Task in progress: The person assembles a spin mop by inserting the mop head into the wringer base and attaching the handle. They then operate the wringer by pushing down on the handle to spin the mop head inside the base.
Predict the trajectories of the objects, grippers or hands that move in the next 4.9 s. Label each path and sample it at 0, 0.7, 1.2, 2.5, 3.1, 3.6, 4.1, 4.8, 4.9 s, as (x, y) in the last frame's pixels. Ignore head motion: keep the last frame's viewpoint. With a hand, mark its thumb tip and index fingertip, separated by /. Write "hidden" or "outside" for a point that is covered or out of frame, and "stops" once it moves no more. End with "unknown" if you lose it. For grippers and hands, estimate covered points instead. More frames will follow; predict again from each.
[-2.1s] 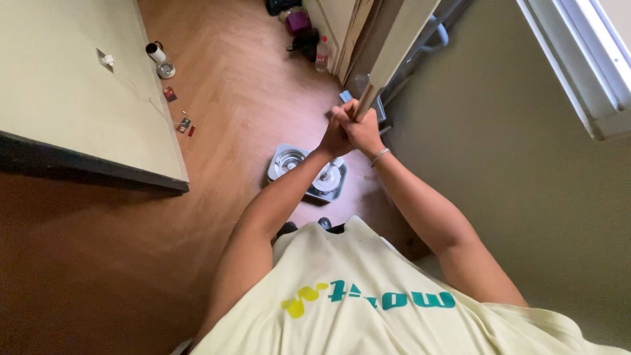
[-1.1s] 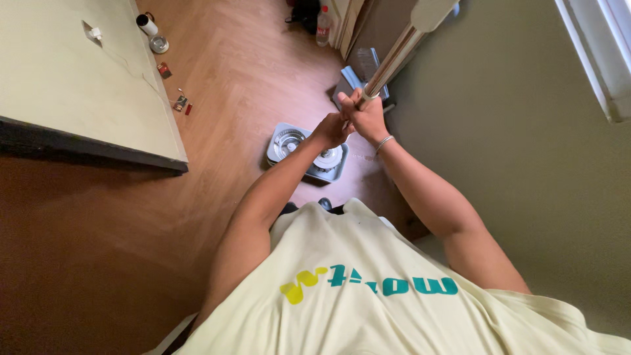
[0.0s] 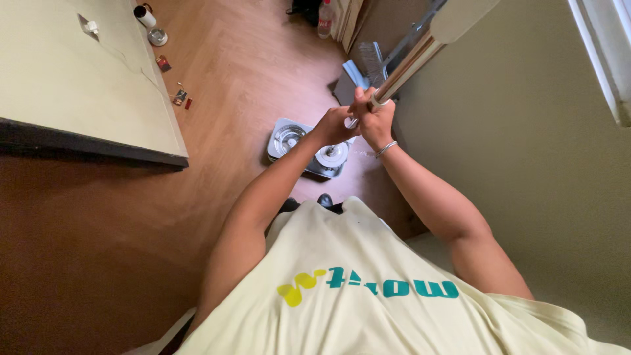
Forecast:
spin mop with metal handle and round white head: (353, 120) (354, 117) (362, 98) (293, 81) (283, 88) (279, 89) (286, 88) (286, 88) (278, 84)
left hand: (361, 127)/(361, 115) (361, 123)/(361, 113) (359, 118)/(358, 113) (309, 83)/(298, 87) (294, 93)/(288, 95) (294, 96)/(289, 98) (291, 105)/(287, 109) (292, 110)/(284, 113) (284, 105)/(277, 108)
right hand: (358, 90)/(360, 109) (358, 85)/(360, 105) (346, 87)/(353, 106) (280, 22)/(290, 50) (261, 52)/(271, 72) (261, 55)/(273, 77) (250, 71)/(260, 90) (250, 71)/(264, 93) (240, 68)/(255, 88)

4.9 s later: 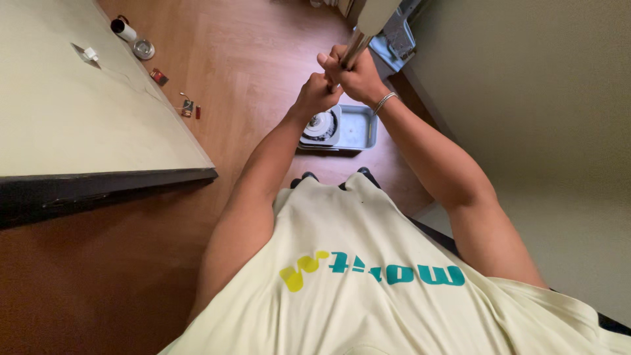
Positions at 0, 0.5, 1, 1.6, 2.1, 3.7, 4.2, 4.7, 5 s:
spin mop with metal handle and round white head: (345, 65) (348, 90) (345, 91) (349, 88) (348, 94) (348, 79) (364, 71) (379, 64) (372, 72)
left hand: (342, 87)/(334, 92) (356, 98)/(346, 100) (347, 92)/(343, 96) (352, 97)/(342, 102) (349, 96)/(344, 100) (366, 97)/(354, 79) outside outside outside/(404, 5)
right hand: (322, 58)/(336, 75) (339, 50)/(357, 73) (339, 52)/(356, 73) (343, 53)/(361, 71) (339, 54)/(358, 76) unknown

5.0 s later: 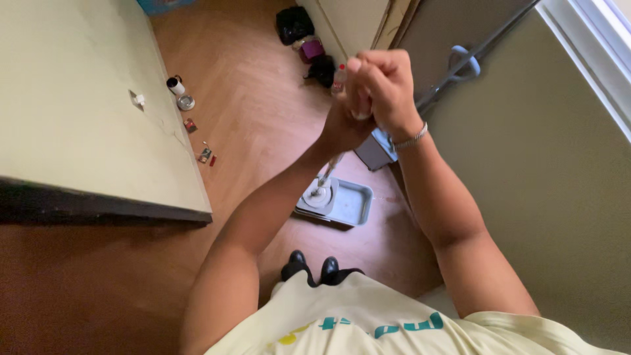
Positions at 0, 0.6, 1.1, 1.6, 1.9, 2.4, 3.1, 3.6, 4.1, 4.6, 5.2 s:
spin mop with metal handle and round white head: (334, 161) (324, 169) (318, 177) (327, 167) (330, 165) (328, 168) (323, 172) (322, 173) (322, 178) stops
left hand: (385, 116)/(370, 118) (350, 152)/(343, 153) (344, 151)/(341, 154) (353, 137)/(350, 137) (347, 131)/(345, 133) (349, 132)/(347, 132) (348, 139)/(344, 142) (347, 141)/(343, 141) (349, 152)/(343, 154) (343, 149)/(342, 127) (348, 146)/(346, 137)
right hand: (353, 60)/(367, 95) (333, 129)/(340, 146) (326, 126)/(333, 142) (330, 110)/(335, 122) (321, 114)/(329, 118) (323, 105)/(329, 113) (321, 108)/(331, 125) (316, 113)/(326, 126) (324, 113)/(330, 129) (312, 137)/(314, 135) (317, 138)/(313, 121)

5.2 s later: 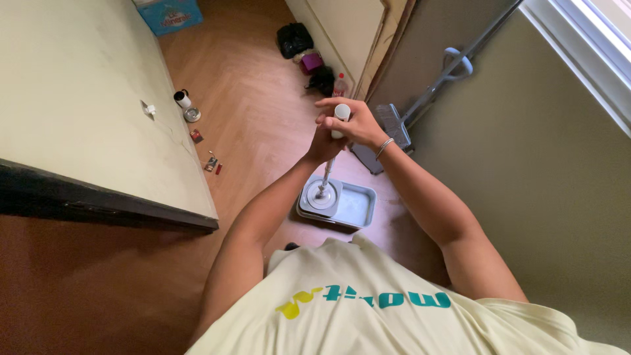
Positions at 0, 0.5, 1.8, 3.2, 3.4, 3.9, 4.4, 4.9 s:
left hand: (352, 135)/(350, 127) (353, 132)/(349, 135) (345, 145)/(343, 143) (346, 141)/(342, 123) (344, 142)/(342, 131) stops
right hand: (325, 122)/(320, 109) (363, 92)/(334, 107) (330, 105)/(331, 133) (317, 119)/(323, 123) (315, 121)/(321, 129) (314, 121)/(321, 129) (315, 119)/(323, 128) (315, 116)/(323, 127)

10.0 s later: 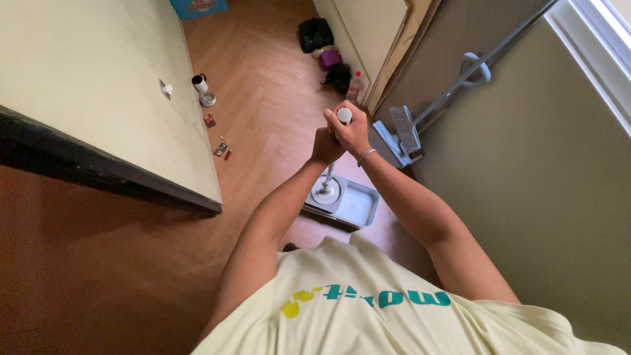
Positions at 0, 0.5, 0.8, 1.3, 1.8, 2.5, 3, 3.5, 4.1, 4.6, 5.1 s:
spin mop with metal handle and round white head: (330, 170) (329, 171) (329, 171) (328, 169) (330, 167) (333, 154) (330, 167) stops
left hand: (351, 133)/(346, 126) (350, 135)/(344, 130) (353, 134)/(346, 129) (351, 133)/(345, 130) (353, 132)/(347, 128) (359, 113)/(351, 110) (353, 135)/(346, 131) (351, 140)/(345, 136) stops
right hand: (326, 112)/(335, 120) (326, 111)/(335, 124) (328, 110)/(336, 123) (325, 111)/(334, 124) (327, 108)/(335, 120) (332, 82)/(339, 95) (328, 111)/(335, 123) (328, 117)/(336, 129) stops

